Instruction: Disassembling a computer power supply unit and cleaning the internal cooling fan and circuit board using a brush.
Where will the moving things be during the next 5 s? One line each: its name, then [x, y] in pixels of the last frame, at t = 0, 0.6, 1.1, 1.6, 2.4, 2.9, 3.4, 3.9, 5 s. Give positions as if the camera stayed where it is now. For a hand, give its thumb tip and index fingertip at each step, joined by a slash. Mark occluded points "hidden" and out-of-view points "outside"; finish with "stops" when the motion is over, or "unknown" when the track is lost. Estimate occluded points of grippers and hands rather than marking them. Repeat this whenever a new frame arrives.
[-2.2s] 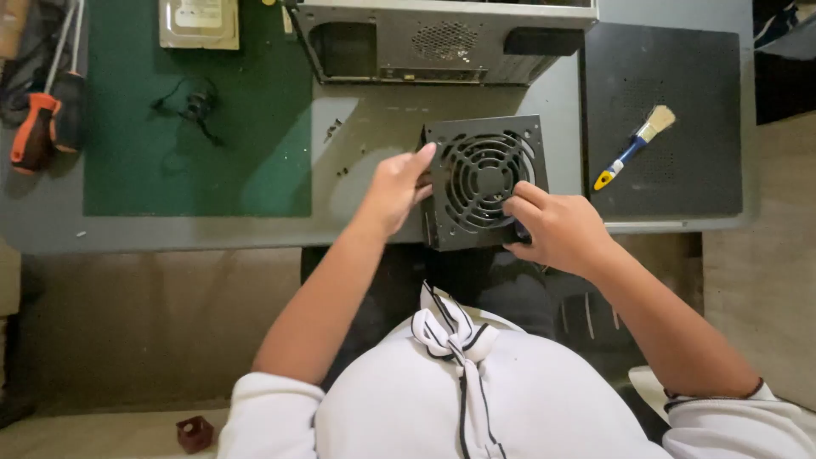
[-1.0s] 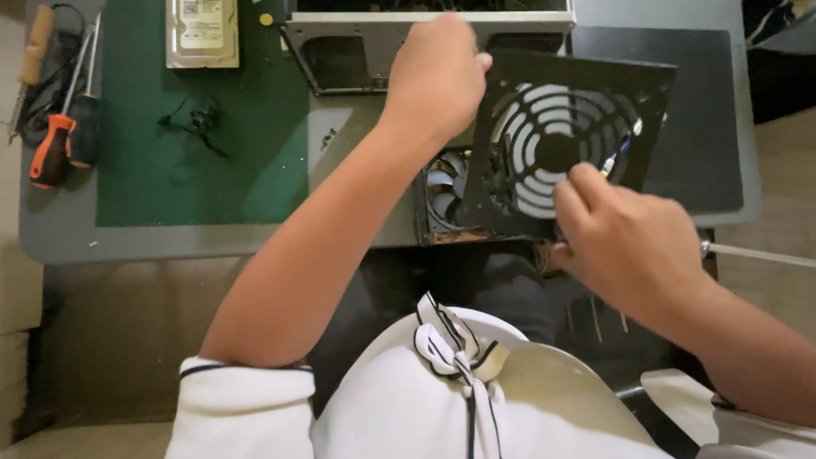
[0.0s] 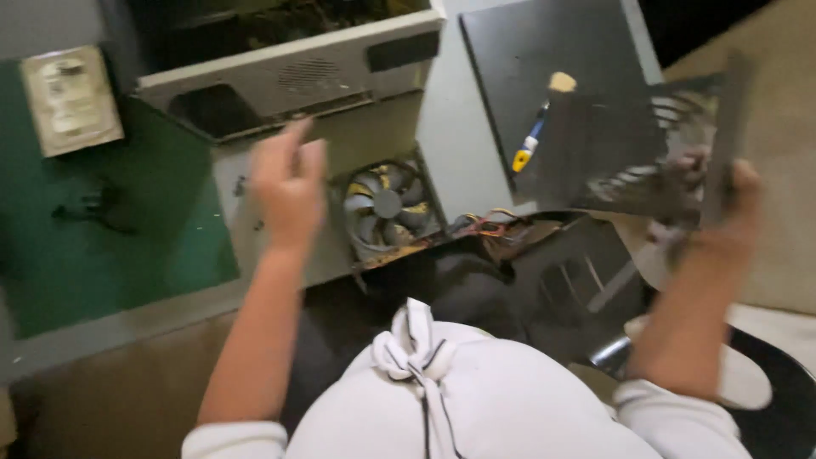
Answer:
black power supply cover with fan grille: [644, 147] [547, 80] [511, 58] [520, 53] stops
black cooling fan: [388, 205] [388, 205] [388, 205] [388, 205] [401, 200] [394, 226] [422, 233] [413, 270] [398, 227]
blue and yellow paintbrush: [541, 121] [541, 121] [541, 121] [541, 121] [541, 121] [518, 120] [489, 204] [512, 223] [520, 272]
clear-handled screwdriver: [669, 229] [652, 273] [630, 226] [589, 115] [558, 121] stops
left hand: [313, 143]/[308, 124] [546, 72]/[517, 85] [494, 41]/[468, 63] [440, 116]/[426, 95] [397, 251]/[402, 163] [425, 249]/[367, 220] [438, 263]/[412, 249] [362, 266]/[367, 225] [352, 210]/[347, 200]
right hand: [739, 165]/[702, 156] [712, 197]/[691, 198] [711, 157]/[689, 167] [613, 68]/[643, 66] [529, 144]/[523, 136] [495, 158]/[486, 135] [461, 249]/[478, 223] [488, 238]/[488, 244] [519, 311]/[505, 297]

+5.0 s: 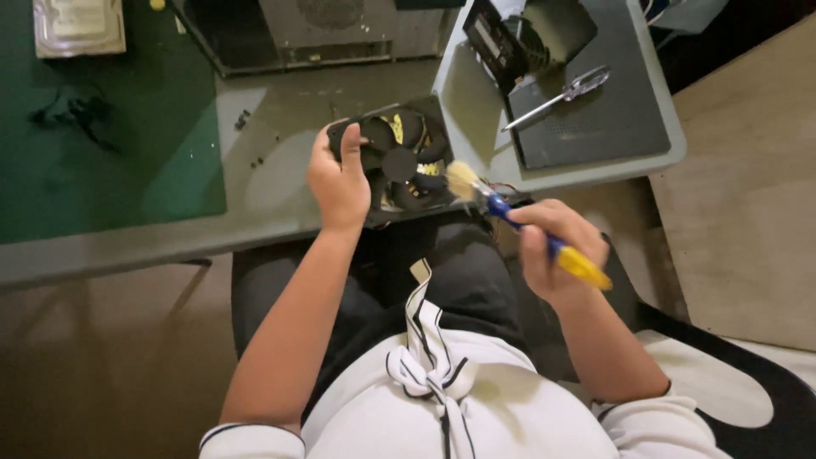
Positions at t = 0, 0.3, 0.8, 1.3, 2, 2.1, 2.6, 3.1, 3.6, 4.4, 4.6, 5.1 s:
black cooling fan: [398, 163] [394, 163] [388, 168] [396, 193] [424, 203] [426, 193] [414, 183] [408, 193] stops
blue and yellow paintbrush: [523, 222] [514, 286] [506, 271] [543, 235] [544, 248] [584, 247] [499, 260] [548, 276] [553, 278] [523, 287] [519, 299] [521, 297]
left hand: [353, 128]/[348, 128] [344, 127]/[358, 139] [331, 108]/[387, 85] [350, 124]/[397, 117] [374, 133]/[419, 132] [369, 122]/[404, 118] [369, 121]/[400, 114] [375, 123]/[403, 126] [373, 125]/[403, 127] [363, 123]/[398, 122] [365, 129]/[395, 125] [366, 131]/[395, 126]
right hand: [528, 228]/[512, 220] [475, 312]/[468, 300] [466, 298]/[461, 277] [585, 258]/[564, 243] [548, 224]/[527, 253] [662, 266]/[603, 260] [536, 284]/[515, 277] [613, 343]/[559, 318] [583, 292]/[583, 341] [574, 340]/[526, 340] [507, 292]/[494, 313] [534, 292]/[502, 321]

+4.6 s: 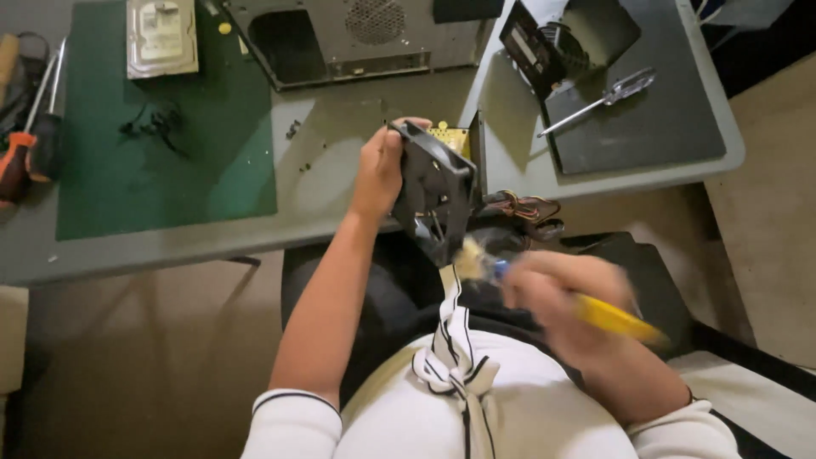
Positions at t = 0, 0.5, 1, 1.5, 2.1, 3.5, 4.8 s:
black cooling fan: [435, 191] [437, 187] [432, 181] [429, 191] [489, 238] [482, 214] [485, 212]
blue and yellow paintbrush: [542, 288] [545, 287] [526, 285] [533, 282] [641, 265] [622, 270] [623, 269]
left hand: [399, 128]/[428, 125] [400, 130]/[428, 126] [392, 128]/[421, 126] [387, 135]/[417, 130] [487, 251]/[462, 243] [482, 244]/[486, 220] [484, 228]/[483, 215]
right hand: [527, 277]/[516, 300] [555, 278]/[524, 308] [517, 268]/[499, 302] [548, 297]/[534, 317] [667, 260]/[636, 283] [657, 281]/[623, 277] [697, 270]/[645, 290]

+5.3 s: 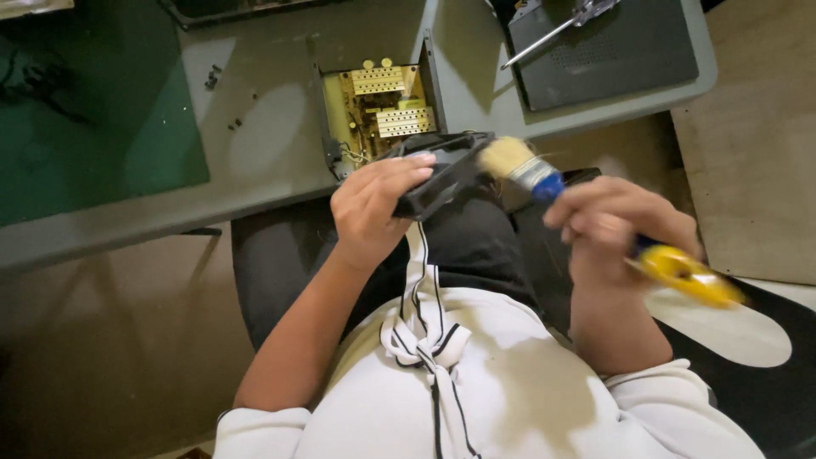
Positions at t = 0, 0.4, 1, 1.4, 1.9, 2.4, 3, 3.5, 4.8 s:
black cooling fan: [442, 173] [443, 167] [420, 171] [423, 174] [421, 175] [409, 176] [361, 160] [352, 136] [360, 129]
blue and yellow paintbrush: [593, 217] [599, 219] [619, 192] [628, 195] [636, 197] [511, 178] [526, 139] [458, 210] [474, 209]
left hand: [438, 189]/[428, 171] [432, 185]/[423, 166] [423, 187]/[391, 162] [425, 188]/[398, 165] [416, 190]/[391, 166] [387, 181]/[365, 151] [320, 161]/[326, 177] [337, 161]/[314, 169] [331, 159]/[313, 174]
right hand: [599, 231]/[583, 231] [648, 193]/[618, 225] [642, 173]/[632, 200] [648, 177]/[645, 201] [646, 195]/[637, 192] [467, 188]/[481, 143] [491, 157]/[489, 150] [445, 211]/[455, 245] [463, 205]/[461, 232]

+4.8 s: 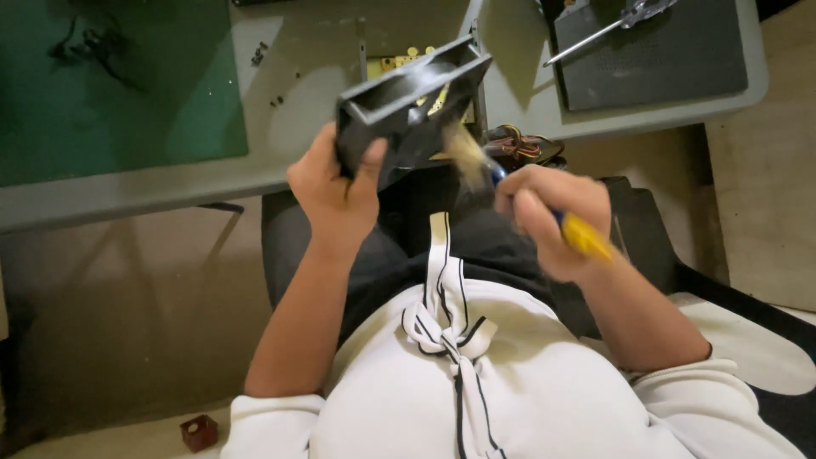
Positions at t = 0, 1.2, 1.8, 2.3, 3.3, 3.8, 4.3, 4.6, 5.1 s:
black cooling fan: [413, 110] [417, 142] [402, 119] [417, 125] [418, 121] [431, 114] [436, 121] [445, 129] [435, 133]
blue and yellow paintbrush: [523, 198] [662, 359] [529, 225] [530, 211] [556, 196] [531, 202] [536, 167] [505, 198] [584, 207]
left hand: [383, 137]/[360, 151] [389, 147]/[373, 163] [348, 112]/[357, 143] [371, 116]/[376, 149] [368, 122]/[365, 162] [394, 131]/[380, 151] [414, 145]/[394, 151] [438, 149]/[407, 142] [418, 154]/[395, 152]
right hand: [515, 191]/[506, 220] [670, 413]/[657, 387] [515, 240]/[514, 256] [518, 223]/[524, 244] [546, 196]/[533, 217] [531, 212]/[517, 227] [549, 169]/[526, 200] [487, 209]/[489, 226] [574, 235]/[570, 227]

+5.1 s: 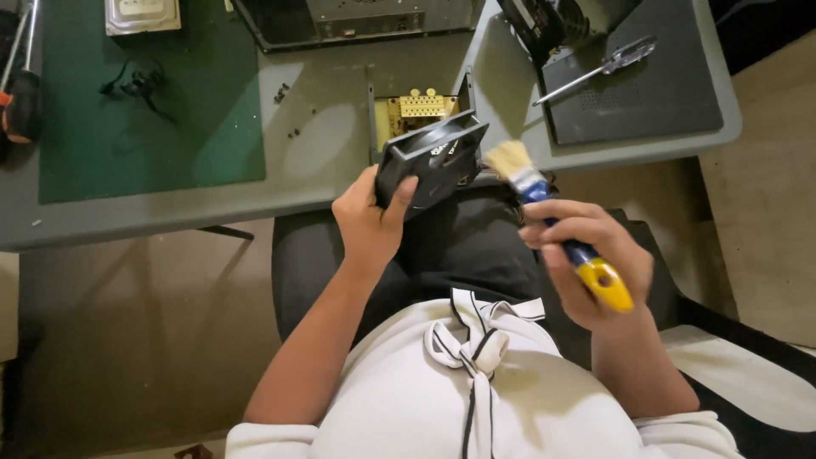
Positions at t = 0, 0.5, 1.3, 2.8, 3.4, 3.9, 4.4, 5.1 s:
black cooling fan: [431, 163] [409, 160] [416, 156] [408, 152] [401, 152] [400, 149] [406, 152] [412, 154]
blue and yellow paintbrush: [556, 223] [495, 223] [484, 243] [467, 255] [468, 260] [489, 257] [464, 253] [465, 236]
left hand: [415, 181]/[396, 180] [364, 160]/[374, 190] [370, 176]/[380, 175] [361, 171]/[376, 198] [354, 179]/[364, 166] [358, 177]/[359, 161] [359, 167]/[379, 192] [362, 172]/[381, 179]
right hand: [548, 247]/[545, 241] [492, 236]/[494, 231] [480, 260]/[488, 251] [457, 292]/[456, 277] [448, 290]/[454, 289] [470, 290]/[473, 280] [468, 282]/[458, 281] [470, 253]/[458, 262]

